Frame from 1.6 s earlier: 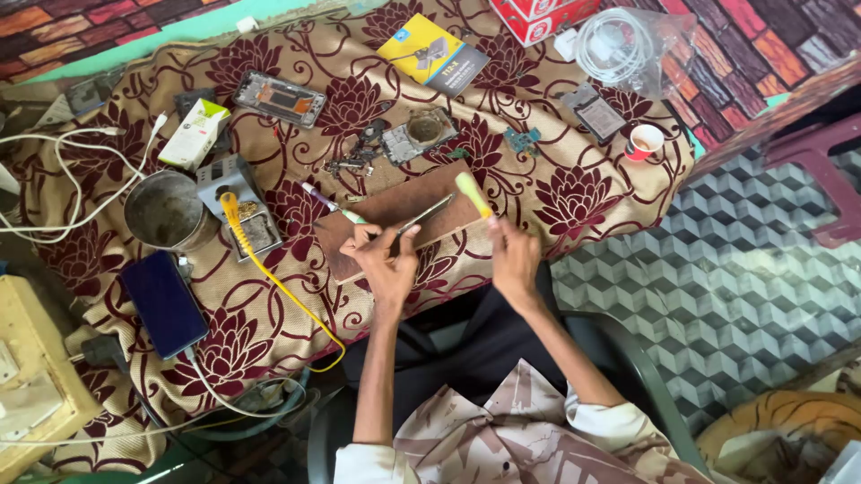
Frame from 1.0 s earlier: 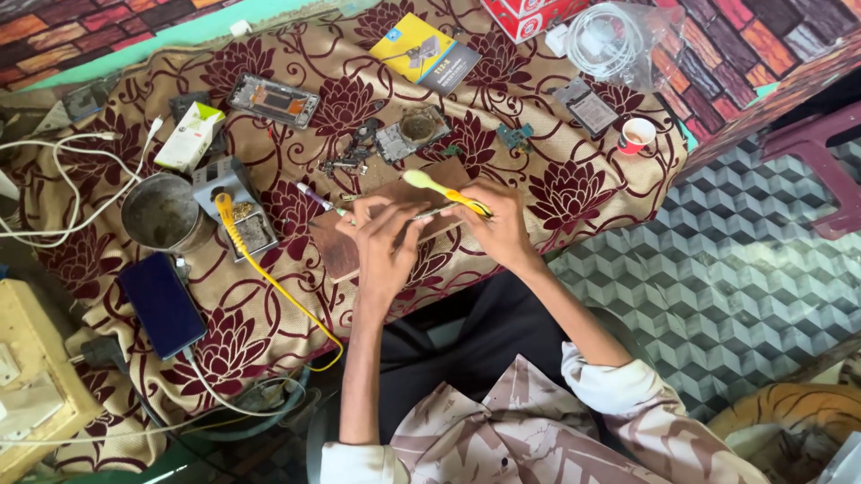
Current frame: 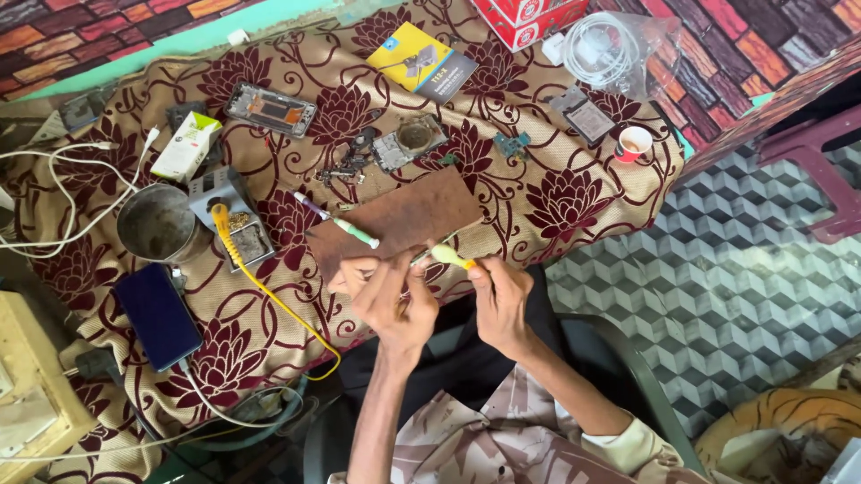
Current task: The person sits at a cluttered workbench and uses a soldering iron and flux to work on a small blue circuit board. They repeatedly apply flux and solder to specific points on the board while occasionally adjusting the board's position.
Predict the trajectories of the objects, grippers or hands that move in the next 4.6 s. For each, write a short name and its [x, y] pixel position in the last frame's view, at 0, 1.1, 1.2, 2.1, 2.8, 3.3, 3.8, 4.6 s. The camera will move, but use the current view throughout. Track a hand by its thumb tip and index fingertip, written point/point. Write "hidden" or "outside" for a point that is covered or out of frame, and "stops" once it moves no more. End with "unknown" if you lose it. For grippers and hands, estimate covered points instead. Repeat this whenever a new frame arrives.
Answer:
yellow toothbrush: [467, 265] [493, 241] [495, 236] [455, 233] [462, 221] [451, 221] [483, 220] [520, 235]
blue phone mainboard with screen: [425, 254] [446, 244] [449, 238] [416, 214] [412, 210] [412, 211] [396, 202] [422, 209]
left hand: [419, 256]/[424, 242] [438, 245]/[435, 247] [436, 250]/[419, 225] [394, 238]/[390, 230] [402, 235]/[392, 225] [388, 227]/[393, 228] [387, 228]/[378, 231] [431, 234]/[402, 211]
right hand: [478, 265]/[478, 270] [482, 254]/[490, 250] [488, 246]/[492, 239] [470, 236]/[471, 250] [468, 234]/[462, 238] [468, 243]/[462, 238] [492, 230]/[489, 240] [527, 248]/[523, 265]

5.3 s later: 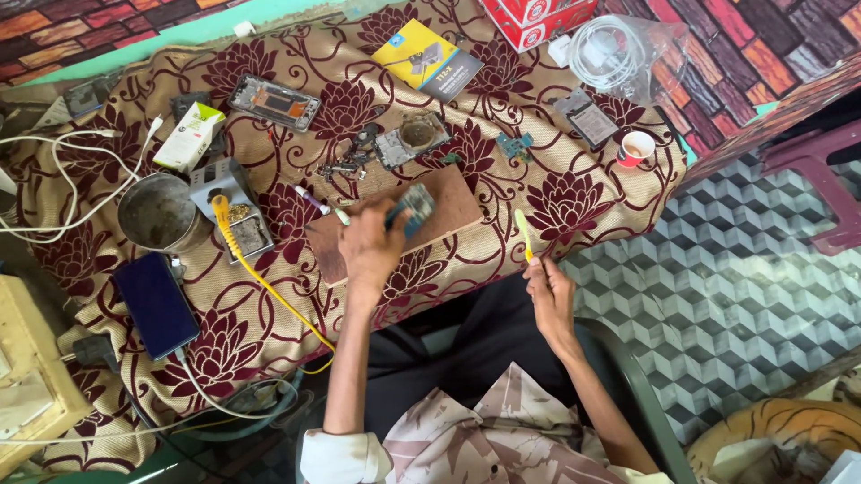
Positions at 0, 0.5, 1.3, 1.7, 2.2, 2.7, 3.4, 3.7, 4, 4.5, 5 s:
yellow toothbrush: [527, 249] [545, 259] [555, 281] [568, 282] [520, 168] [486, 165] stops
blue phone mainboard with screen: [410, 208] [372, 191] [307, 161] stops
small blue circuit board: [514, 144] [514, 144] [511, 153] [476, 185] [421, 237] stops
yellow soldering iron: [221, 210] [221, 210] [221, 210] [221, 210] [221, 210] [221, 210] [233, 229] [235, 218] [220, 225] stops
left hand: [404, 211]/[387, 204] [357, 141]/[312, 130] [470, 166]/[483, 150] [458, 157]/[470, 136] [386, 262]/[397, 228] [340, 266]/[299, 259] [259, 266]/[250, 250] [254, 252]/[243, 225] [219, 260]/[210, 247] [227, 259]/[230, 256] [240, 256]/[236, 264]
right hand: [532, 262]/[527, 281] [545, 274]/[532, 291] [552, 300]/[537, 316] [564, 300]/[548, 314] [524, 190]/[530, 188] [501, 193]/[517, 175] [485, 252]/[494, 242] [405, 288]/[401, 274] [411, 297]/[406, 286] [419, 322]/[413, 311] [426, 330]/[423, 321]

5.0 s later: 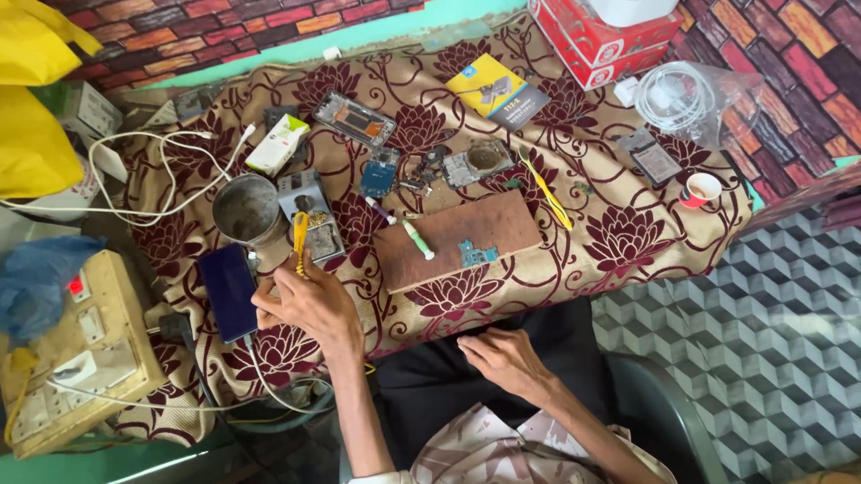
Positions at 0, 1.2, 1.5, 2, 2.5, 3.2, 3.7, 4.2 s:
yellow soldering iron: [300, 227] [298, 229] [293, 229] [353, 253] [579, 255] [570, 223] [573, 228] [551, 223]
left hand: [301, 256]/[296, 264] [300, 252]/[287, 256] [294, 251]/[280, 254] [364, 290]/[337, 294] [579, 326]/[561, 303] [420, 271]/[442, 247] [397, 236]/[405, 232] [412, 231]/[419, 225]
right hand: [465, 349]/[463, 340] [473, 399]/[474, 386] [493, 403]/[475, 386] [484, 352]/[493, 333] [561, 282]/[573, 281] [558, 233]/[574, 223] [611, 219]/[586, 225] [587, 213]/[559, 216]

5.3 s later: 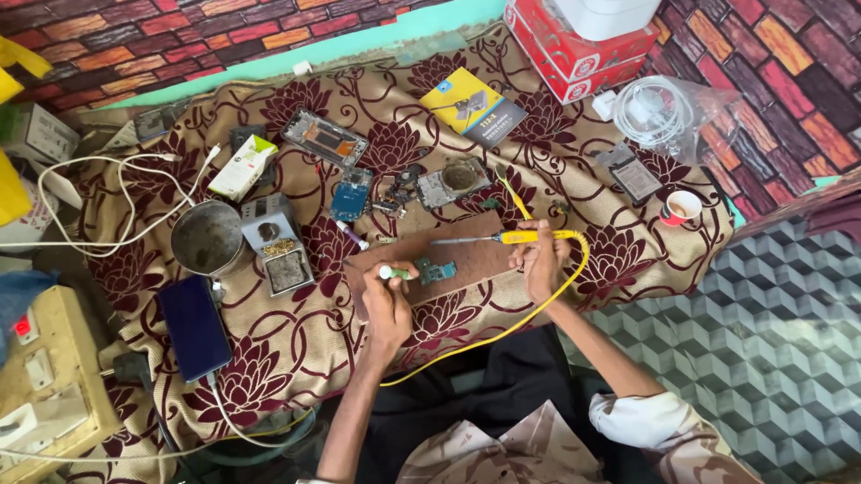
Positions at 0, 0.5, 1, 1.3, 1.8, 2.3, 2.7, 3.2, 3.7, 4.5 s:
yellow soldering iron: [517, 237] [544, 252] [536, 254] [528, 259] [527, 260] [523, 257] [485, 237] [464, 226] [481, 264] [519, 174]
right hand: [547, 220]/[520, 226] [575, 231]/[556, 244] [567, 239]/[541, 246] [559, 241]/[533, 251] [554, 245]/[531, 256] [547, 240]/[533, 249] [485, 219]/[490, 228] [440, 221]/[451, 227] [483, 248]/[492, 265] [527, 162]/[525, 174]

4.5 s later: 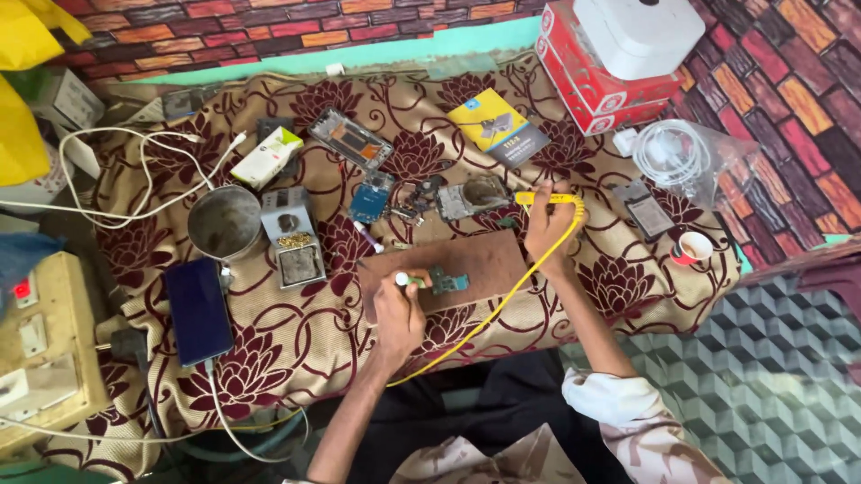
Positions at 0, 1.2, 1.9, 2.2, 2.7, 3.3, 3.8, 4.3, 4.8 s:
yellow soldering iron: [533, 198] [536, 235] [527, 273] [526, 272] [518, 266] [462, 228] [454, 220] [436, 214] [441, 220]
green and white screwdriver: [410, 280] [415, 281] [401, 287] [408, 285] [408, 282] [406, 268] [400, 262] [382, 273] hidden
left hand: [410, 279]/[411, 281] [416, 279]/[420, 280] [401, 287]/[402, 288] [405, 288]/[407, 289] [408, 283]/[410, 283] [407, 266]/[407, 262] [400, 260]/[407, 261] [371, 287]/[379, 265] [456, 221]/[467, 217]
right hand: [543, 187]/[538, 199] [558, 239]/[544, 230] [551, 261]/[529, 269] [548, 261]/[528, 269] [534, 250]/[524, 260] [451, 217]/[460, 221] [438, 224]/[453, 226] [425, 217]/[434, 224] [445, 272]/[469, 231]

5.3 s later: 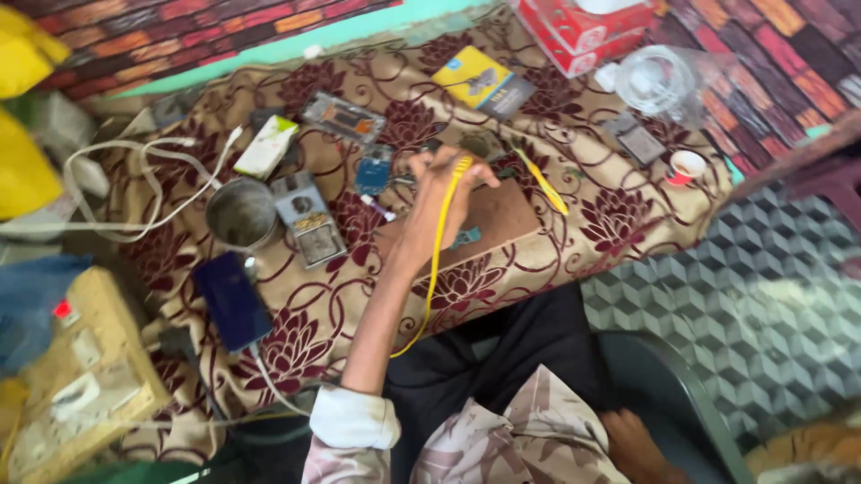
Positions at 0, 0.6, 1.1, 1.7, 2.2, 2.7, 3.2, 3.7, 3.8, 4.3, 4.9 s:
yellow soldering iron: [459, 172] [427, 186] [446, 189] [443, 183] [431, 188] [429, 186] [418, 188] [422, 192] [424, 191] [450, 208] [556, 222]
left hand: [473, 172]/[485, 187] [430, 167]/[444, 182] [455, 171]/[464, 177] [453, 161]/[454, 165] [429, 162]/[442, 177] [428, 156]/[441, 162] [408, 165]/[427, 170] [413, 160]/[437, 155] [417, 156]/[441, 151] [469, 209]/[489, 173] [599, 259]/[623, 227]
right hand: [585, 428]/[583, 409] [553, 439]/[551, 425] [570, 450]/[574, 434] outside/[654, 457] outside outside [495, 366]/[496, 337] [538, 349]/[532, 326] [539, 351]/[532, 326] [524, 334]/[530, 318] [553, 242]/[563, 223]

